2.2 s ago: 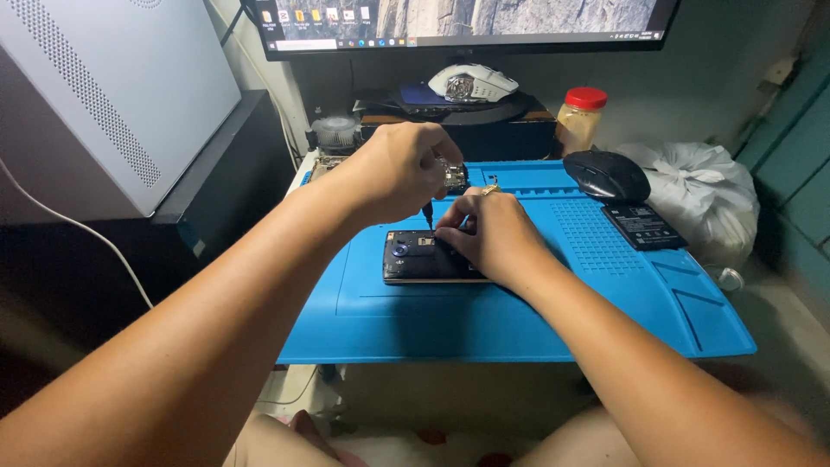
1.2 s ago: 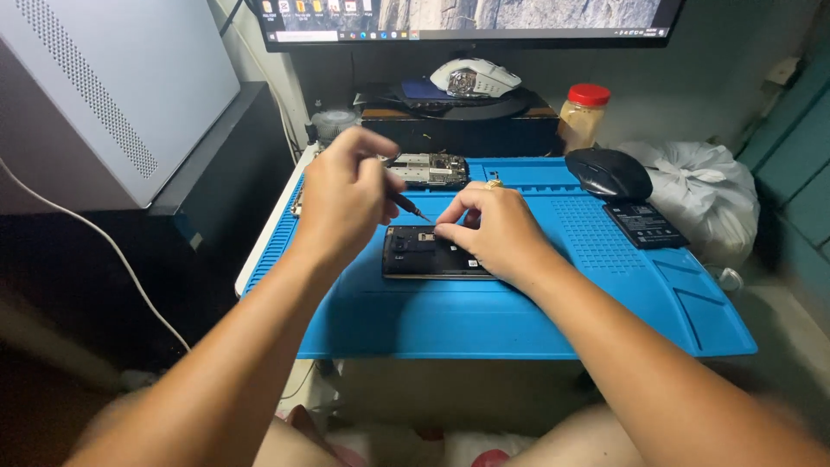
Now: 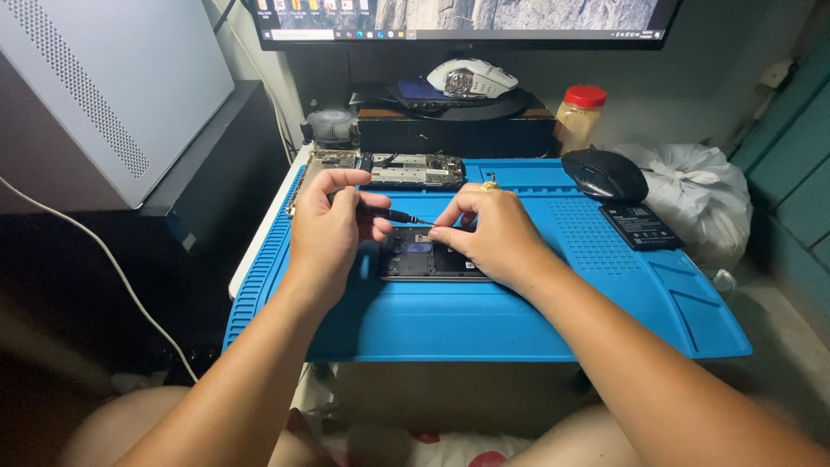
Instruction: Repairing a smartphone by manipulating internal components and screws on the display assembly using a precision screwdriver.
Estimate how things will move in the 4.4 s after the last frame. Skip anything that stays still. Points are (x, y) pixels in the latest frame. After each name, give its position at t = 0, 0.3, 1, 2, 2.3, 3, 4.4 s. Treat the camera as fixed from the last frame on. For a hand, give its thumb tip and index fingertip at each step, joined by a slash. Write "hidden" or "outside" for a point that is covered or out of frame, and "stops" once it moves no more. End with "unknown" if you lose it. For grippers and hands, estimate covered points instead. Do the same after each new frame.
black precision screwdriver: (383, 213) (384, 214) (374, 206) (381, 229) (400, 223) (428, 208) (425, 180)
left hand: (351, 194)/(368, 177) (352, 193)/(369, 177) (342, 188)/(357, 172) (358, 185)/(382, 177) (385, 182)/(406, 168) (446, 154)/(449, 175) (439, 192)/(464, 195)

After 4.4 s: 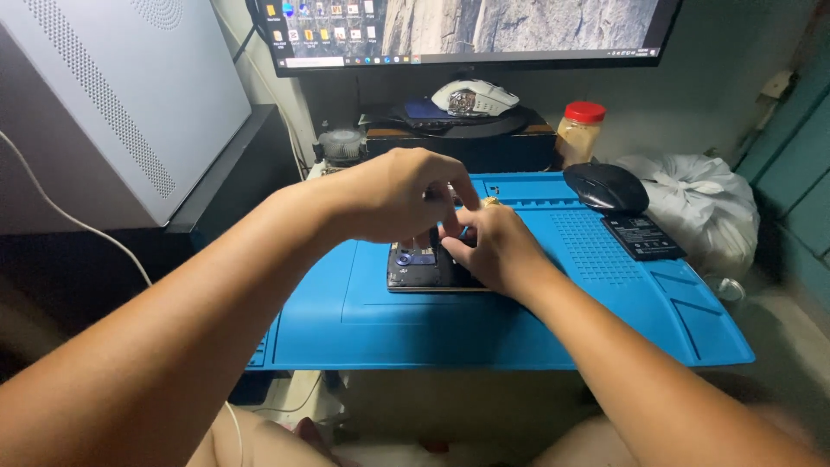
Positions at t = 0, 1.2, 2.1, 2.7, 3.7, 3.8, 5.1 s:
black precision screwdriver: (429, 197) (435, 247) (333, 216) (347, 219) (386, 233) stops
left hand: (443, 209)/(467, 211) (431, 207)/(453, 191) (308, 195)/(329, 184) (326, 197)/(340, 183) (354, 210)/(367, 197) stops

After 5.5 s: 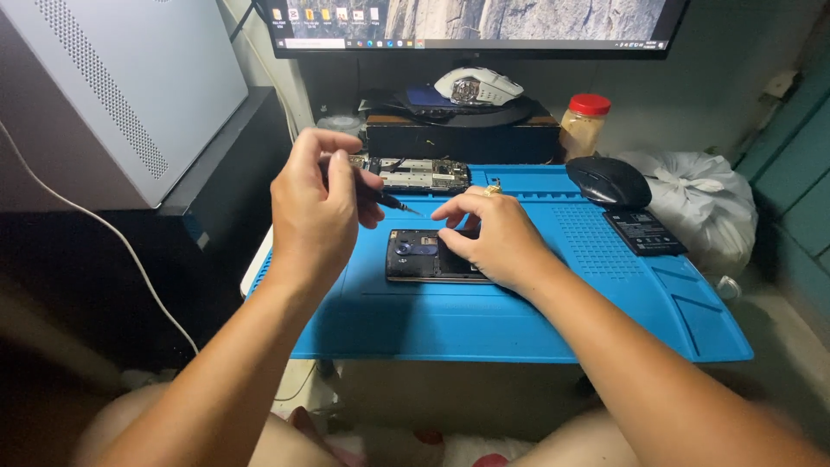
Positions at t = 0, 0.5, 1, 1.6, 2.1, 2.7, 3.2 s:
black precision screwdriver: (373, 195) (410, 235) (432, 241) (436, 254) stops
left hand: (338, 156)/(359, 147) (401, 180)/(419, 172) (441, 179)/(456, 174) (461, 193)/(482, 186) (456, 196)/(481, 192) (441, 196)/(463, 193) (440, 197)/(465, 185)
right hand: (444, 233)/(435, 220) (452, 233)/(438, 225) (449, 232)/(445, 233) (457, 228)/(470, 238) (458, 237)/(474, 237) (449, 233)/(454, 238) (449, 235)/(451, 233)

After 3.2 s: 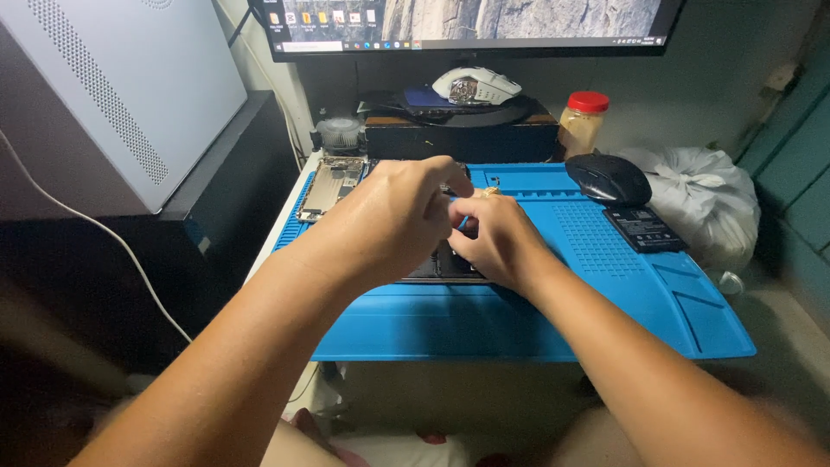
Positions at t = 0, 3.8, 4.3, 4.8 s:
black precision screwdriver: (434, 254) (350, 243) stops

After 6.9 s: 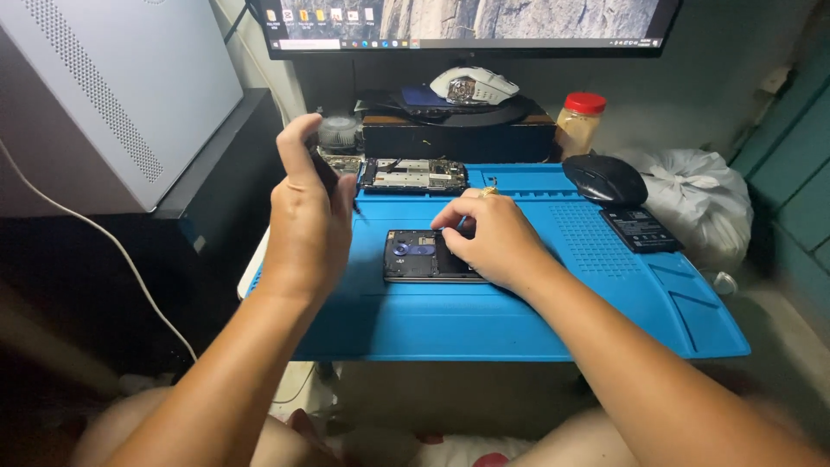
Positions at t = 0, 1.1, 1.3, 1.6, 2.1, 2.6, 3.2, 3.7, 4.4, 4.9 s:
black precision screwdriver: (329, 178) (374, 185) (380, 187) (384, 187) (390, 189) (381, 185) (380, 185) (374, 185) (331, 187) (361, 189)
left hand: (347, 183)/(315, 122) (382, 198)/(362, 132) (384, 199)/(366, 144) (387, 199)/(373, 146) (389, 200)/(388, 140) (389, 200)/(378, 131) (387, 198)/(375, 129) (378, 199)/(352, 125) (345, 180)/(331, 173) (378, 196)/(327, 135)

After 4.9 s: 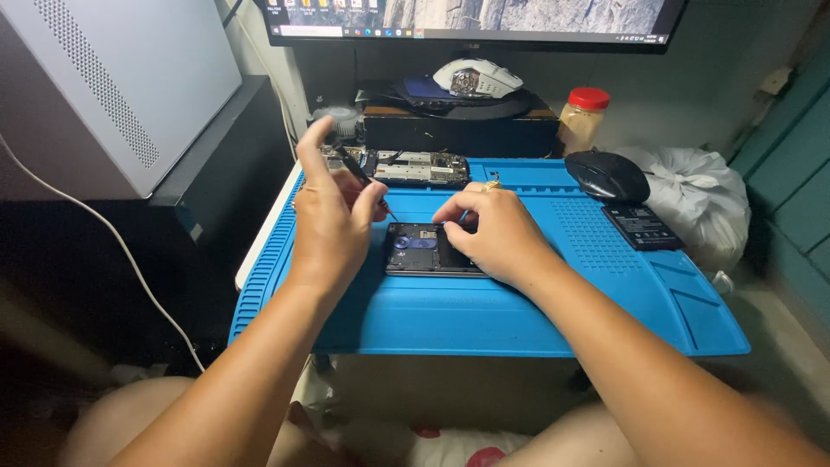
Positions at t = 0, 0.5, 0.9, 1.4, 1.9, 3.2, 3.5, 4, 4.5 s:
black precision screwdriver: (363, 179) (368, 179) (379, 176) (382, 179) (384, 178) (393, 178) stops
left hand: (380, 187)/(330, 123) (387, 190)/(344, 124) (384, 196)/(356, 122) (383, 196)/(366, 124) (386, 195)/(373, 121) (401, 192)/(392, 118) stops

